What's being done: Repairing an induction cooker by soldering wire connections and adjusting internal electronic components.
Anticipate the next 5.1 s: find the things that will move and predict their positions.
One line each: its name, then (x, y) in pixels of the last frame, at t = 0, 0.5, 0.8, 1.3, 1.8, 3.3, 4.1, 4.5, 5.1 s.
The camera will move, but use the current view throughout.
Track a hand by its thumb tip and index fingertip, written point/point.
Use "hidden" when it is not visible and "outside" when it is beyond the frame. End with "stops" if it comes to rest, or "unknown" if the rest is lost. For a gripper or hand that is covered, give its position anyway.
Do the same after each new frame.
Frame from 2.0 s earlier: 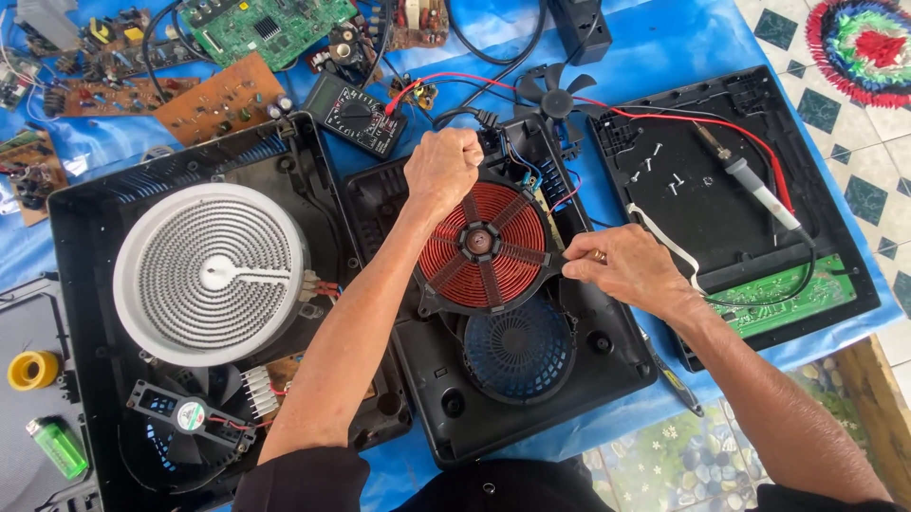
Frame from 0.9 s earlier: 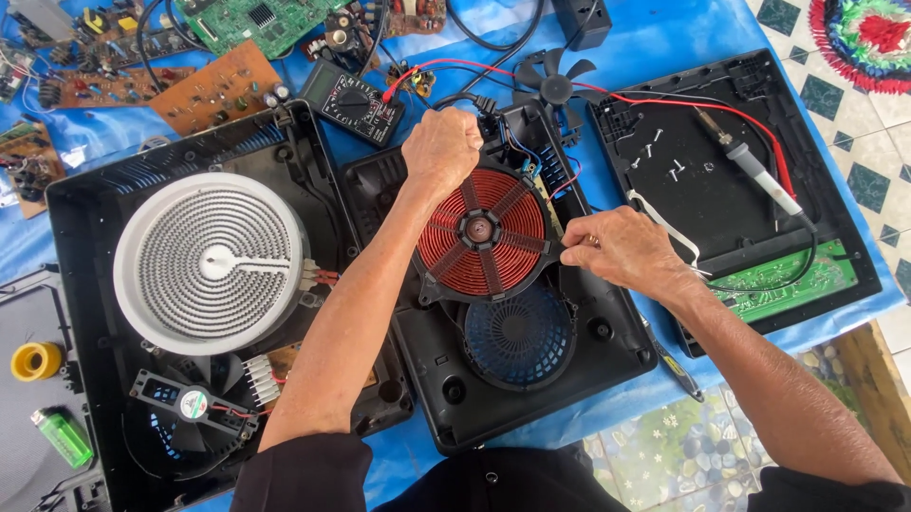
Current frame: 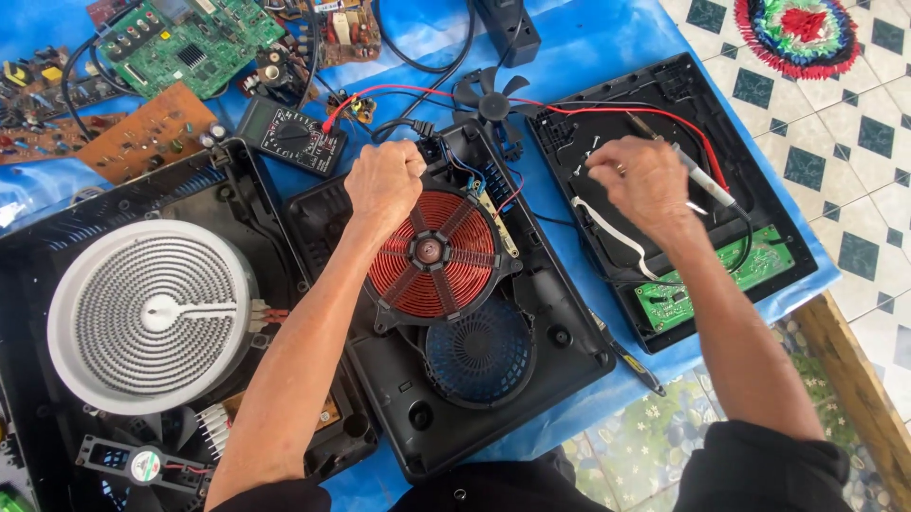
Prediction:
clear-handled tester screwdriver: (669, 193) (657, 205) (653, 201) (571, 156) (447, 147) (504, 174) (436, 157) (438, 146) (444, 151)
right hand: (597, 169)/(593, 164) (586, 176)/(587, 178) (587, 176)/(589, 180) (532, 157)/(531, 165) (437, 158)/(434, 168) (428, 160)/(428, 166) stops

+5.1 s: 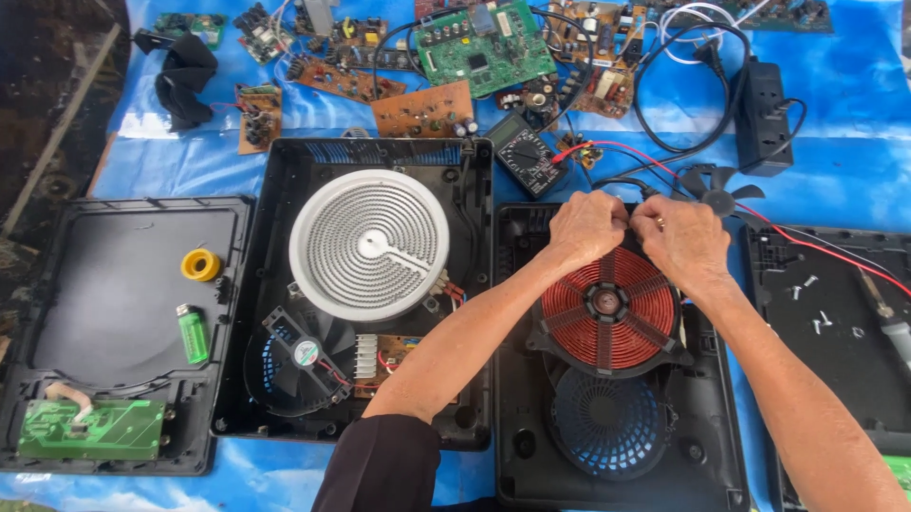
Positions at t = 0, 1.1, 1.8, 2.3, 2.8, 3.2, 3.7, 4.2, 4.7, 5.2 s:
clear-handled tester screwdriver: (662, 222) hidden (665, 227) (686, 246) (707, 266) (726, 283) (689, 249) (655, 218) stops

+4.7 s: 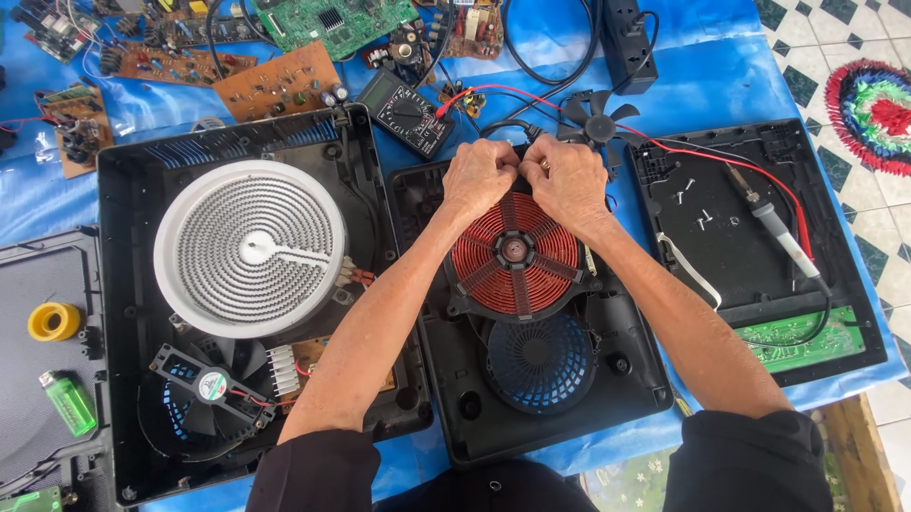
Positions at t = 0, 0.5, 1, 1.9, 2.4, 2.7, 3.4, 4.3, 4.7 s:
clear-handled tester screwdriver: (542, 153) (541, 151) (541, 149) hidden hidden (603, 183) (600, 177) (612, 189) (599, 169)

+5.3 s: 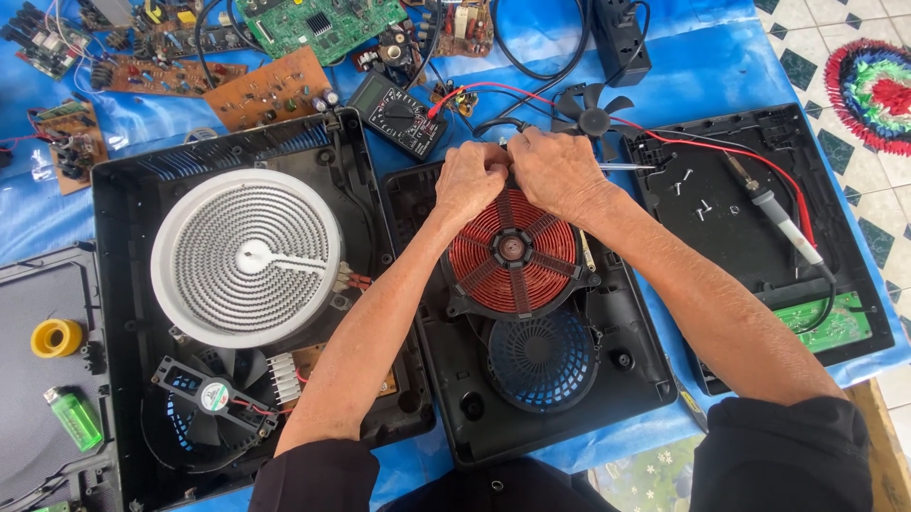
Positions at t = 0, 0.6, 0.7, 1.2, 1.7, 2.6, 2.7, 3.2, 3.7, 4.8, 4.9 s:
clear-handled tester screwdriver: (601, 166) (601, 169) (621, 176) (686, 197) (666, 210) (544, 153) (542, 151) stops
left hand: (496, 169)/(514, 164) (496, 165)/(516, 155) (499, 165)/(514, 156) (497, 168)/(513, 154) (499, 168)/(514, 159) (523, 182)/(505, 161) (525, 183)/(506, 161) (561, 197)/(511, 159) (570, 211)/(508, 160) (566, 205)/(506, 158) (572, 213)/(503, 162)
right hand: (520, 152)/(528, 157) (528, 148)/(532, 148) (531, 155)/(536, 150) (704, 166)/(697, 154) (656, 201)/(660, 182) (557, 140)/(557, 124) (555, 138)/(554, 122) (558, 133)/(559, 118) (553, 132)/(554, 117) (549, 130)/(552, 115) (556, 132)/(559, 104)

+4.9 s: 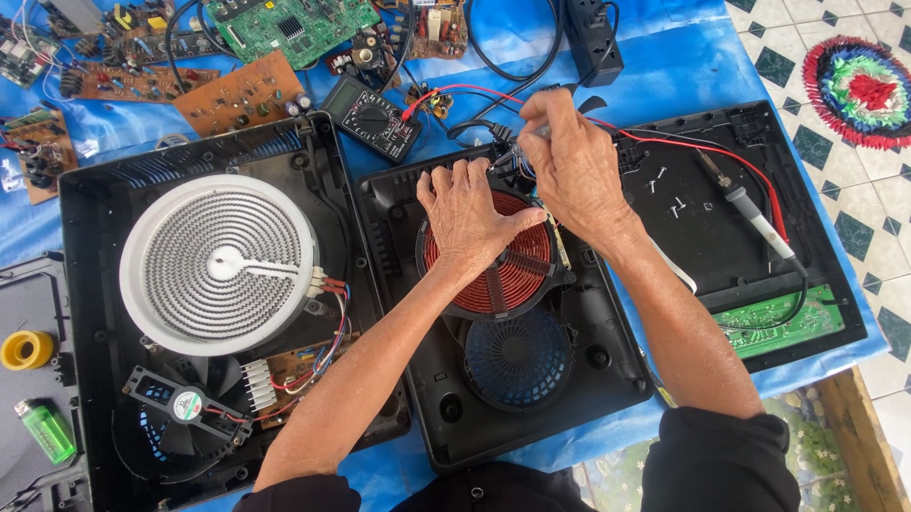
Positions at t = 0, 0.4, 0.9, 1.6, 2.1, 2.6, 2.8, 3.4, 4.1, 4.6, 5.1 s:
clear-handled tester screwdriver: (515, 154) (497, 134) (502, 127) (492, 126) (501, 127) (509, 120) (501, 135) (497, 124) (493, 118) (512, 125) (488, 118)
right hand: (531, 139)/(531, 112) (493, 111)/(494, 85) (494, 91)/(473, 74) (475, 102)/(469, 48) (482, 93)/(483, 89) (472, 102)/(514, 72) (488, 101)/(484, 79) (473, 96)/(478, 63) (472, 92)/(493, 71) (516, 105)/(504, 72) (468, 97)/(489, 78)

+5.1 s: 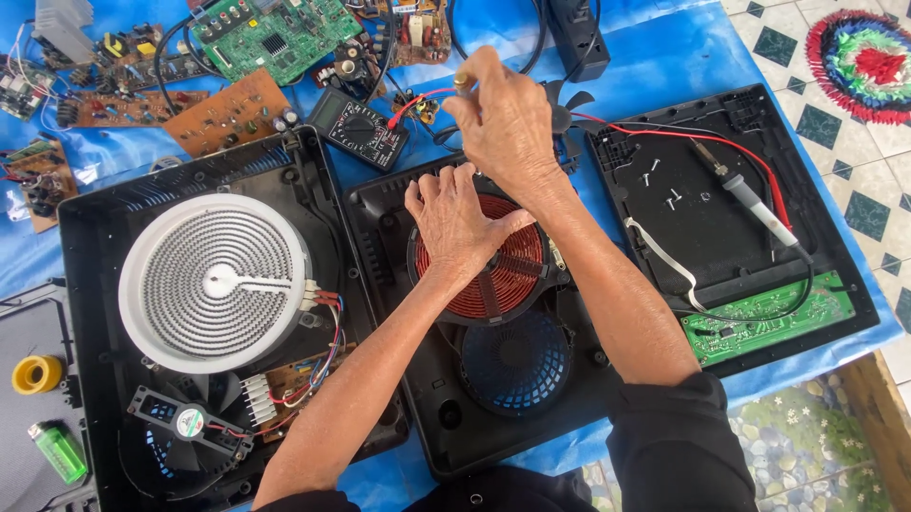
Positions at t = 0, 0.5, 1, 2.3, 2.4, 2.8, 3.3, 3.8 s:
clear-handled tester screwdriver: (470, 122) (488, 135) (482, 126) (477, 139) (471, 141) (466, 119) (502, 132) (437, 121)
right hand: (450, 102)/(468, 83) (482, 119)/(476, 96) (478, 88)/(486, 81) (490, 133)/(458, 98) (459, 121)/(454, 110) (461, 96)/(461, 79) (503, 105)/(522, 85) (440, 125)/(437, 87)

